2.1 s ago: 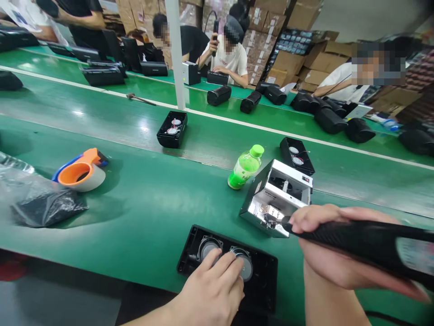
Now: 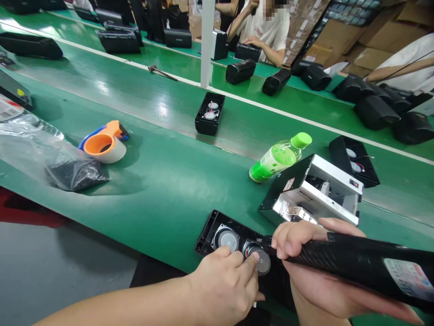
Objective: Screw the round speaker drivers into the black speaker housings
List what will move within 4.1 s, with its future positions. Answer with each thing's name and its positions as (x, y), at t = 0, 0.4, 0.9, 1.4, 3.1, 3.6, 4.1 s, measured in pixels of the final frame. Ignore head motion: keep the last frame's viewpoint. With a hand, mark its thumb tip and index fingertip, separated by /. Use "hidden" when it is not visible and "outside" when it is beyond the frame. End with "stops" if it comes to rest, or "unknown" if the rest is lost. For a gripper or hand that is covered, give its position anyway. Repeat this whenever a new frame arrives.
black electric screwdriver: (356, 260) (350, 256) (341, 258) outside (290, 318) hidden hidden
black speaker housing with two drivers: (244, 254) (244, 252) (246, 255) (249, 256) (247, 259) (245, 251) (242, 245)
left hand: (264, 296)/(257, 271) (266, 296)/(257, 269) (231, 240)/(235, 232) (226, 240)/(236, 233) (229, 247)/(235, 237) unknown
right hand: outside/(330, 222) outside/(298, 222) (376, 319)/(289, 225) unknown

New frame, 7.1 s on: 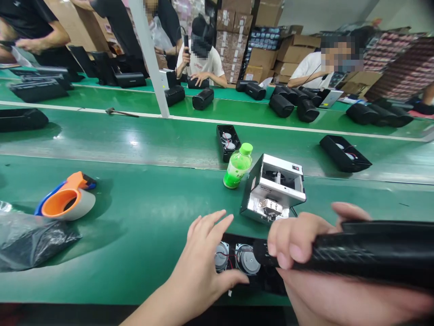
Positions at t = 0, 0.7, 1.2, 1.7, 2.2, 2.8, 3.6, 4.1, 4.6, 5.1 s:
black electric screwdriver: hidden (306, 223) (301, 222) (299, 222) (294, 220) (284, 221) (266, 224) (376, 223) (341, 193) (311, 272)
left hand: (239, 272)/(235, 230) (217, 270)/(222, 252) (218, 270)/(222, 252) (219, 270)/(221, 249) (219, 270)/(221, 250) (220, 269)/(222, 252) (219, 265)/(224, 252) (219, 267)/(222, 247) (221, 270)/(222, 246) (217, 265)/(223, 248)

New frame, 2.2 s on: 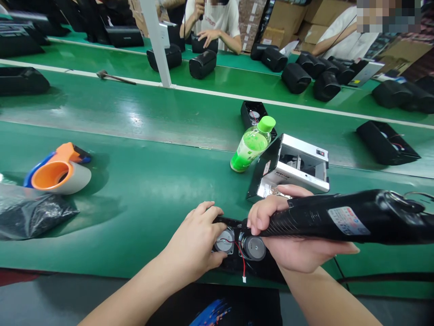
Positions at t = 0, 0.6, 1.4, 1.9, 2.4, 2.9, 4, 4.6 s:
black electric screwdriver: (339, 218) (325, 219) (293, 218) outside (411, 187) (369, 294) hidden (333, 273)
left hand: (221, 253)/(224, 234) (222, 252)/(225, 236) (222, 249)/(227, 237) (221, 250)/(226, 231) (223, 253)/(226, 230) (219, 248)/(226, 232) (218, 246)/(225, 231) (215, 244)/(226, 231)
right hand: (395, 258)/(282, 189) (376, 264)/(270, 195) (321, 266)/(249, 203) unknown

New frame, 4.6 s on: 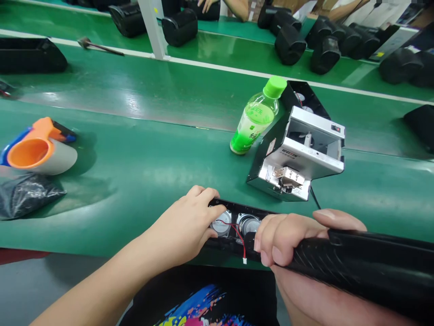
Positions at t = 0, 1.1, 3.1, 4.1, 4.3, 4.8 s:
black electric screwdriver: (359, 264) (298, 281) hidden (244, 185) (231, 182) (226, 186)
black speaker housing with two drivers: (239, 230) (240, 231) (236, 236) (227, 231) (227, 229) (232, 230)
left hand: (211, 227)/(222, 214) (218, 231)/(219, 218) (217, 256)/(226, 238) (219, 257)/(226, 235) (220, 255)/(227, 236) (213, 247)/(198, 193)
right hand: outside/(335, 217) (301, 247)/(273, 255) unknown

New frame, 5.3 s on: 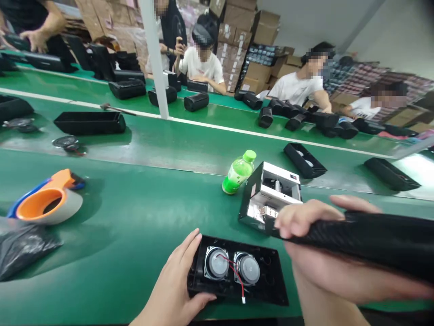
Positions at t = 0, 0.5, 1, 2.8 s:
black electric screwdriver: (363, 238) (360, 205) (262, 302) (231, 298)
black speaker housing with two drivers: (235, 271) (235, 268) (229, 265) (232, 261)
left hand: (206, 283)/(200, 237) (206, 280)/(199, 237) (214, 296)/(201, 237) (212, 313)/(207, 230)
right hand: outside/(325, 194) (395, 223)/(313, 186) (295, 297)/(254, 248) (221, 284)/(210, 298)

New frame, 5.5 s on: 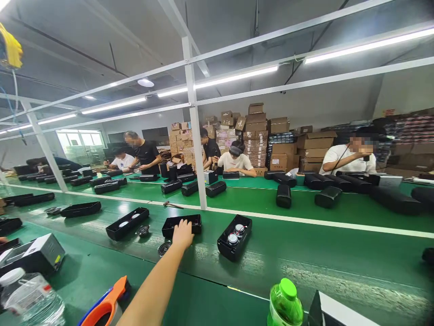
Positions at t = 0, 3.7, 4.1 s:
empty black speaker housing: (182, 225) hidden outside
round speaker driver: (165, 249) hidden outside
round speaker driver: (142, 232) hidden (186, 245)
left hand: (196, 229)/(192, 222) (167, 228)/(162, 224) (193, 242)/(191, 240)

